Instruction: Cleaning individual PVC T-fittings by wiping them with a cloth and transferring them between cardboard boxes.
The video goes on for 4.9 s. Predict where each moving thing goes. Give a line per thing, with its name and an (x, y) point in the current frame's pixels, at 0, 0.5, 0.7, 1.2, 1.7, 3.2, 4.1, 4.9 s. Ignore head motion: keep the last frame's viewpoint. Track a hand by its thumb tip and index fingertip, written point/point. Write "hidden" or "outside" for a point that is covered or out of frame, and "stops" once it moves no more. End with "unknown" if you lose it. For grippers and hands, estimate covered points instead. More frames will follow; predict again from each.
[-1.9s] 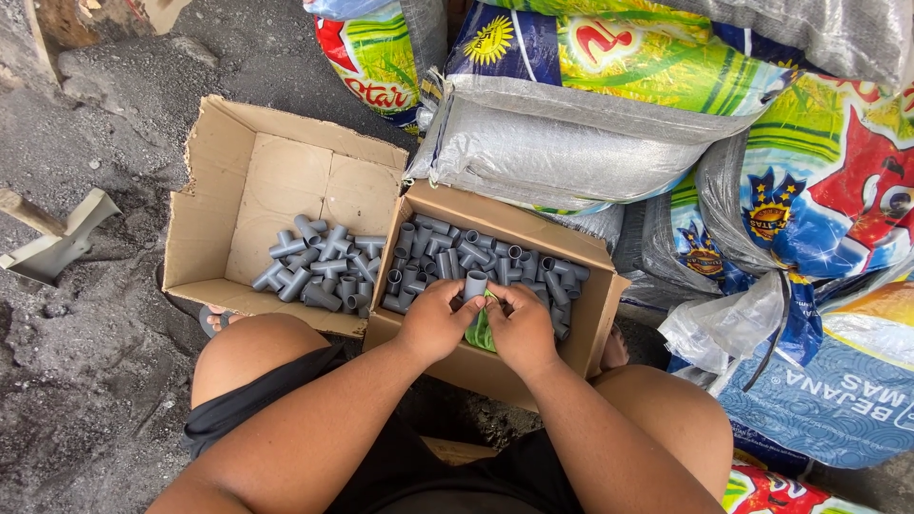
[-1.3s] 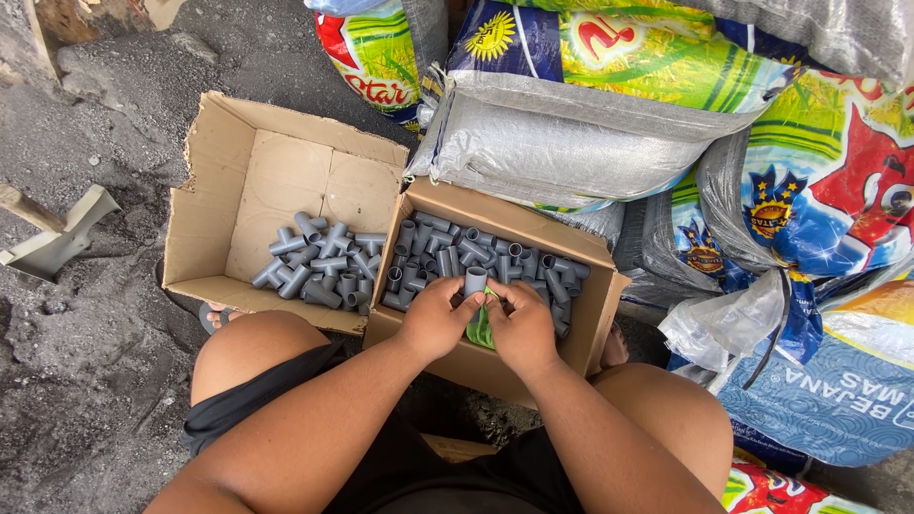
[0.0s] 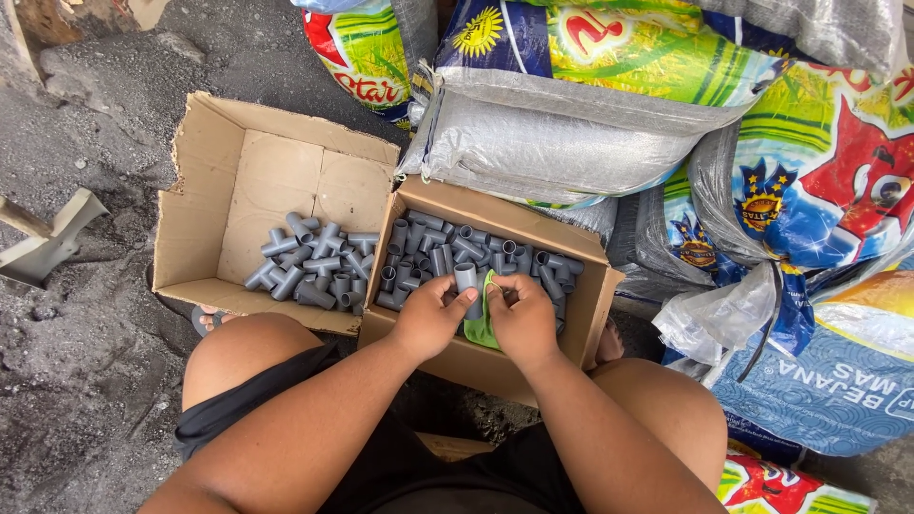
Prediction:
green cloth: (481, 324) (474, 323) (473, 318) (473, 318) (475, 324) (523, 346) (527, 340) (532, 338)
gray PVC T-fitting: (467, 284) (465, 279) (464, 284) (463, 283) (467, 289) (448, 336) (453, 339) (460, 332)
left hand: (471, 291)/(467, 283) (460, 282)/(458, 274) (462, 288)/(459, 280) (464, 289)/(459, 280) (470, 295)/(464, 284) (453, 360)/(454, 309) (465, 353)/(465, 306) (467, 345)/(454, 324)
right hand: (493, 293)/(491, 286) (478, 299)/(477, 293) (472, 302)/(472, 293) (477, 303)/(471, 290) (480, 305)/(480, 290) (456, 346)/(449, 330) (474, 336)/(466, 318) (488, 327)/(483, 307)

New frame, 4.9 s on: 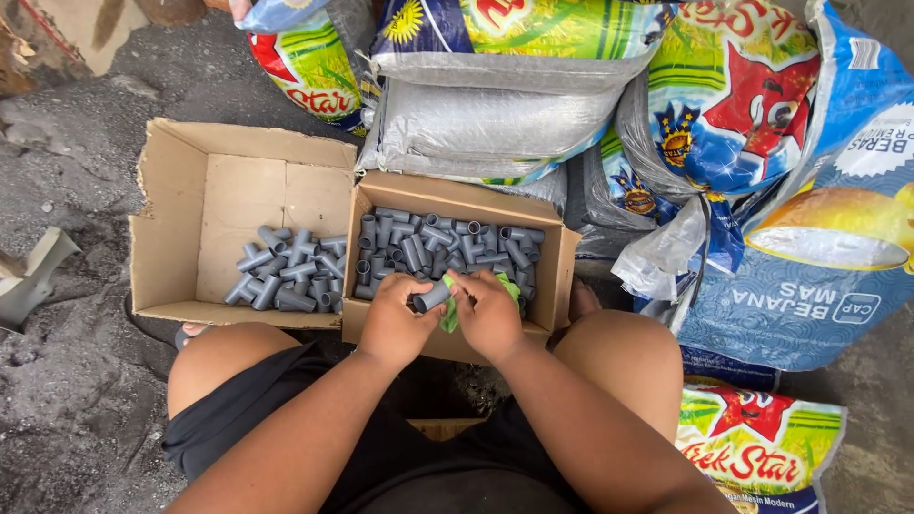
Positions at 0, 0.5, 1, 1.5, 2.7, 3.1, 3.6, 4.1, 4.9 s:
gray PVC T-fitting: (433, 297) (428, 282) (423, 273) (432, 270) (420, 268) (424, 270) (423, 271) (424, 275) (441, 291)
left hand: (441, 307)/(426, 291) (427, 298)/(421, 281) (422, 290)/(418, 277) (416, 270)/(413, 272) (409, 273)/(413, 268) (427, 282)/(413, 267) (430, 285)/(416, 280) (433, 287)/(426, 280) (450, 304)/(437, 287)
right hand: (459, 289)/(451, 273) (454, 275)/(447, 261) (450, 279)/(438, 265) (438, 282)/(429, 269) (429, 291)/(431, 284) (445, 275)/(444, 268) (440, 277)/(435, 265) (446, 278)/(436, 260) (442, 310)/(444, 292)

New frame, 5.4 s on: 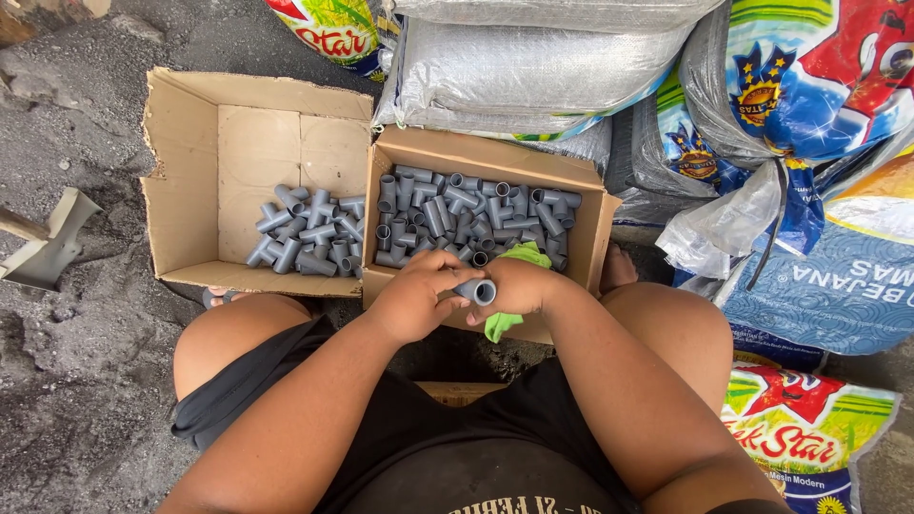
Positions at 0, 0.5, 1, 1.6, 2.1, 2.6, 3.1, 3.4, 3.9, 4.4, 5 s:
green cloth: (523, 260) (529, 255) (522, 261) (530, 260) (530, 266) (532, 266) (536, 266) (532, 267) (478, 273) (469, 266) (460, 269)
gray PVC T-fitting: (477, 290) (471, 264) (475, 304) (441, 254) (453, 273) (449, 275) (451, 270) (445, 270) (449, 262) (451, 254) (422, 245)
left hand: (465, 300)/(478, 274) (447, 260)/(450, 239) (469, 295)/(481, 262) (449, 266)/(436, 244) (459, 285)/(453, 266) (460, 283)/(452, 264) (464, 279)/(448, 257) (458, 280)/(447, 260) (455, 277)/(440, 257) (443, 261)/(440, 261) (386, 254)/(396, 264)
right hand: (470, 323)/(476, 302) (477, 285)/(486, 276) (467, 329)/(475, 310) (476, 272)/(476, 244) (466, 270)/(464, 275) (456, 265)/(456, 249) (471, 253)/(468, 247) (457, 263)/(451, 257) (470, 242)/(467, 236) (471, 235)/(472, 231) (461, 236)/(462, 232)

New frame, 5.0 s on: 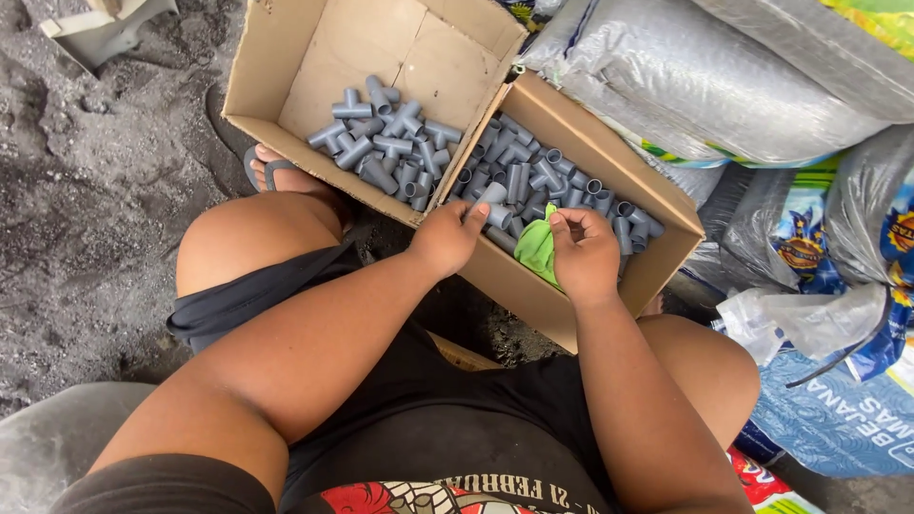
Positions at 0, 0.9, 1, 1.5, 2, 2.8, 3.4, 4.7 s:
green cloth: (538, 248) (569, 253) (589, 252) (607, 261) (622, 251) (635, 253) (634, 249) (576, 246)
gray PVC T-fitting: (493, 204) (382, 129) stops
gray PVC T-fitting: hidden hidden hidden hidden hidden hidden (611, 213) (553, 204)
left hand: (481, 203)/(476, 215) (500, 204)/(493, 191) (514, 215)/(506, 203) (538, 241)/(533, 217) (584, 233)/(596, 204) (572, 205)/(582, 193) (614, 224)/(611, 207) (562, 219)/(556, 182)
right hand: (556, 218)/(558, 214) (607, 192)/(597, 191) (646, 190)/(635, 189) (621, 245)/(608, 246) (612, 263)/(603, 262) (606, 274)/(600, 277) (606, 267)/(597, 266) (583, 211)/(592, 198)

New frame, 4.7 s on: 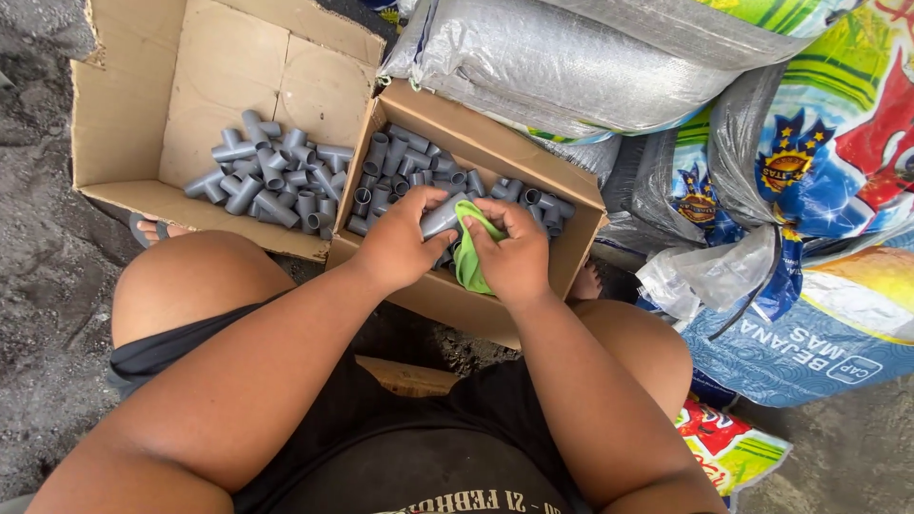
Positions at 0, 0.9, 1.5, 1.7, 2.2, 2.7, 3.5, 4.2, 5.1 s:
green cloth: (474, 254) (472, 248) (463, 252) (463, 252) (471, 254) (467, 255) (452, 252) (463, 248) (469, 258)
gray PVC T-fitting: (443, 217) (450, 212) (444, 214) (445, 216) (456, 221) (449, 225) (437, 239) (434, 241) (459, 208)
left hand: (453, 231)/(442, 194) (463, 218)/(462, 191) (456, 220)/(458, 187) (453, 222)/(457, 192) (453, 227)/(458, 201) (451, 234)/(452, 207) (438, 199)/(434, 221) (421, 189)/(430, 224) (462, 209)/(445, 211)
right hand: (472, 218)/(478, 204) (474, 198)/(474, 189) (467, 205)/(464, 197) (464, 206)/(464, 197) (479, 202)/(479, 198) (471, 213)/(466, 204) (462, 213)/(462, 203) (461, 219)/(452, 208) (474, 201)/(473, 191)

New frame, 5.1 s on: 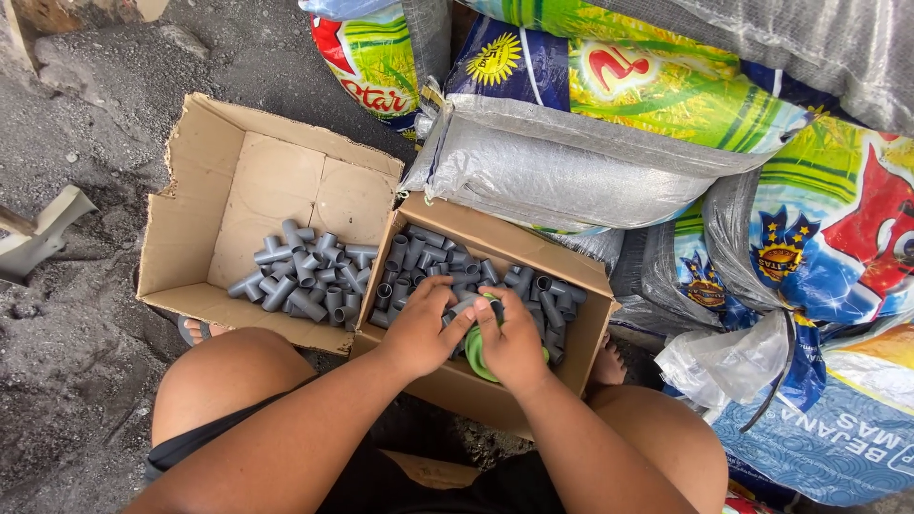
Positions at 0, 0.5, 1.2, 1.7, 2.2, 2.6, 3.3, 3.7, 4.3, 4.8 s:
green cloth: (480, 353) (478, 355) (467, 342) (468, 346) (467, 347) (467, 349) (468, 354) (469, 347) (464, 349) (465, 336)
gray PVC T-fitting: (468, 306) (468, 310) (447, 324) (445, 325) (445, 323) (443, 315) (447, 311) (439, 308) (437, 304) (441, 300)
left hand: (470, 308)/(456, 308) (475, 316)/(472, 295) (453, 289)/(457, 314) (439, 285)/(449, 321) (438, 284)/(449, 323) (457, 297)/(449, 329) (468, 311)/(457, 330) (457, 313)/(455, 317) (450, 314)/(457, 304) (450, 292)/(452, 316)
right hand: (482, 299)/(482, 288) (488, 296)/(474, 289) (468, 322)/(461, 291) (455, 328)/(457, 314) (465, 321)/(465, 310) (463, 330)/(458, 325) (467, 318)/(466, 313) (455, 329)/(467, 314) (452, 326)/(456, 318) (454, 327)/(456, 311)

